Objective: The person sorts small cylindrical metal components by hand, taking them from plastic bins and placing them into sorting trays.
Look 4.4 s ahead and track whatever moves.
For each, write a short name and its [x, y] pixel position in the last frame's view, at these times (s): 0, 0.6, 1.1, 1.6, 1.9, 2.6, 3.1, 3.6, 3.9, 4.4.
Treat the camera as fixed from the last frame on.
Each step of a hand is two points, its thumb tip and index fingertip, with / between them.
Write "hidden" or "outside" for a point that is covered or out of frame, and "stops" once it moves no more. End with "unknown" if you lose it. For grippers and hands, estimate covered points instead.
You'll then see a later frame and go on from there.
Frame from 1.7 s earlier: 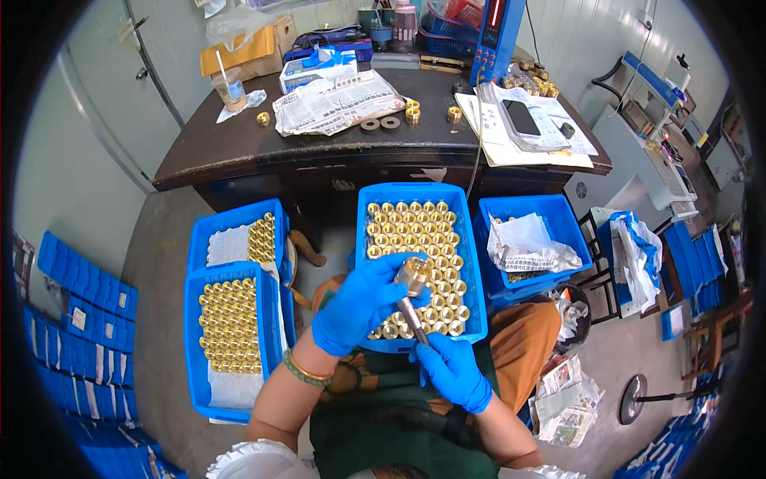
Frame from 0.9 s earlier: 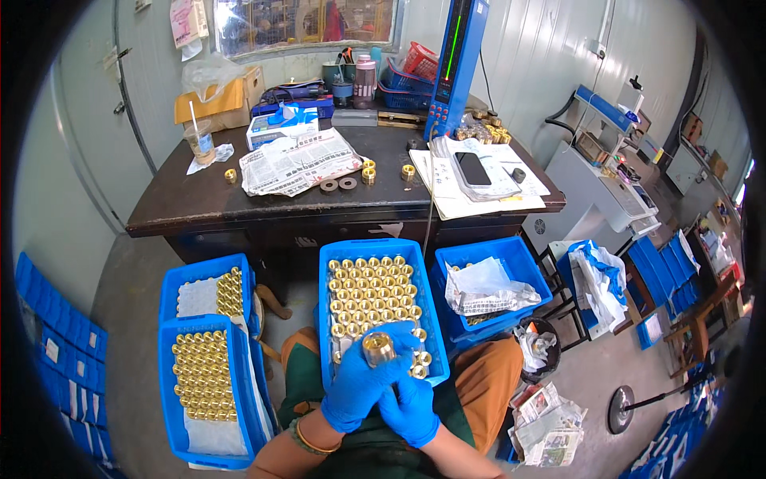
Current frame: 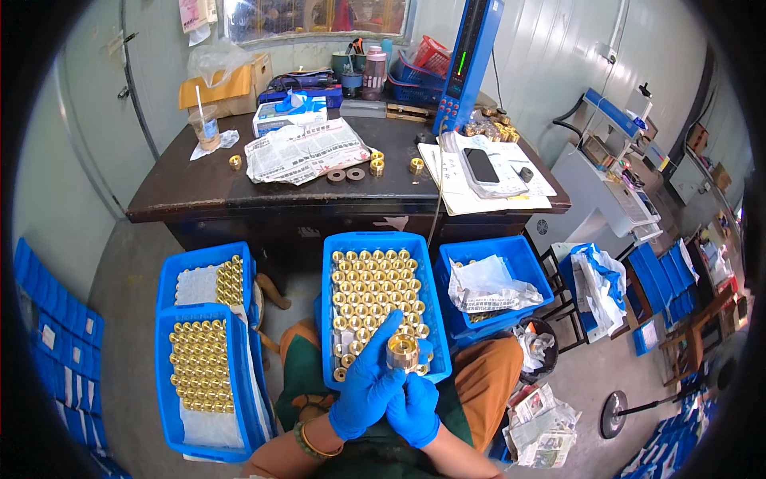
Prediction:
steel gauge probe: hidden [399, 346] [380, 346] [377, 346] [402, 335] [395, 347] [423, 337] [410, 341] [409, 341] [396, 329]
cylindrical brass fitting: [402, 352] [322, 319] [268, 335] [242, 343] [172, 384] hidden hidden hidden hidden hidden
left hand: [407, 368]/[390, 314] [344, 330]/[331, 297] [295, 338]/[283, 313] [270, 348]/[256, 327] [196, 392]/[182, 372] [177, 392]/[170, 383] [188, 331]/[186, 324] [182, 324]/[177, 321] [177, 326]/[173, 323] [167, 339]/[174, 326]
right hand: [384, 386]/[393, 388] [391, 367]/[396, 372] [374, 370]/[380, 376] [376, 369]/[377, 370] [398, 357]/[397, 364] [389, 364]/[388, 364] [415, 360]/[413, 356] [405, 365]/[402, 360] [406, 363]/[402, 362] [396, 349]/[396, 360]

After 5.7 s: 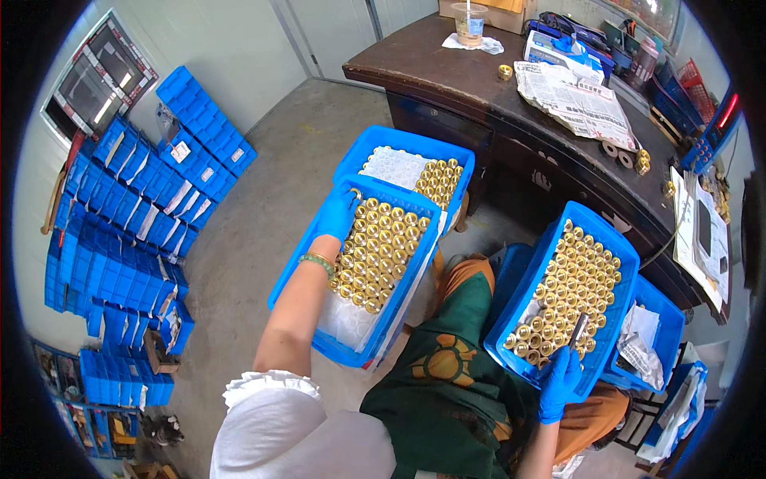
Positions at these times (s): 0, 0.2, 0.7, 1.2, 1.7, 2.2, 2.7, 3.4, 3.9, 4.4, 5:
steel gauge probe: [577, 333] [575, 332] [587, 342] [570, 369] [571, 347] hidden hidden hidden hidden [523, 357] [522, 368]
cylindrical brass fitting: hidden hidden hidden hidden [594, 327] [583, 353] [583, 372] [537, 381] [532, 364] [359, 321] hidden
left hand: [357, 200]/[355, 192] [357, 200]/[357, 190] [452, 238]/[457, 225] [565, 291]/[575, 262] [590, 348]/[603, 323] [595, 373]/[604, 345] [577, 407]/[595, 346] [538, 405]/[557, 333] [519, 383]/[523, 303] [364, 326]/[358, 282] [478, 302]/[491, 288]
right hand: [564, 350]/[554, 359] [562, 351]/[553, 359] [569, 359]/[556, 365] [554, 388]/[542, 394] [553, 372]/[549, 374] [546, 379]/[550, 375] [538, 390]/[561, 366] [505, 390]/[520, 374] [483, 387]/[488, 380] [507, 376]/[503, 384] [504, 387]/[506, 394]

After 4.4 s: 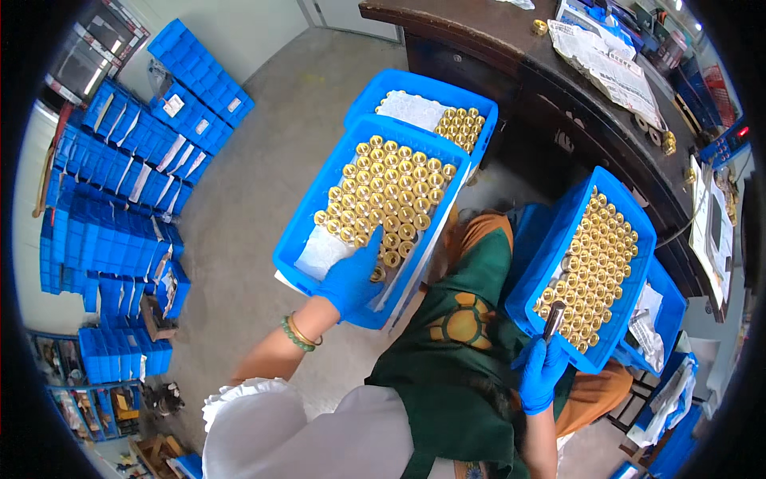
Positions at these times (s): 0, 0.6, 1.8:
steel gauge probe: [553, 322] [549, 334] [594, 328]
left hand: [383, 280]/[377, 230] [514, 259]/[528, 245] [608, 337]/[626, 303]
right hand: [536, 341]/[530, 350] [531, 353]/[532, 360] [575, 340]/[578, 341]

